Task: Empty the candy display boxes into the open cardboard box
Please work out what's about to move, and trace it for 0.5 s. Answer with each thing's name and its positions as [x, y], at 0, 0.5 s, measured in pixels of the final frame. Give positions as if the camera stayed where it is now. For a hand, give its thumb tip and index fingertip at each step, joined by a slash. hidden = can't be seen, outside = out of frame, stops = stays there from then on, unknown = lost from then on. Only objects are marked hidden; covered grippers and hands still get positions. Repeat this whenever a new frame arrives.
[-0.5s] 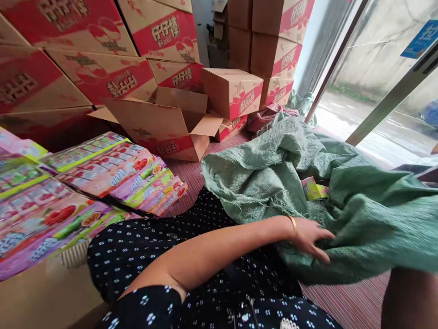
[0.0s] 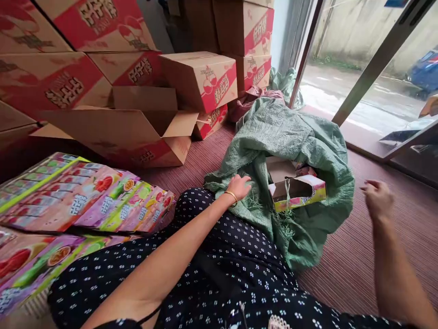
green woven sack: [287, 164] [287, 149]
left hand: [249, 186]/[250, 180] [258, 183]/[256, 166]
right hand: [365, 187]/[363, 183] [296, 189]/[301, 180]

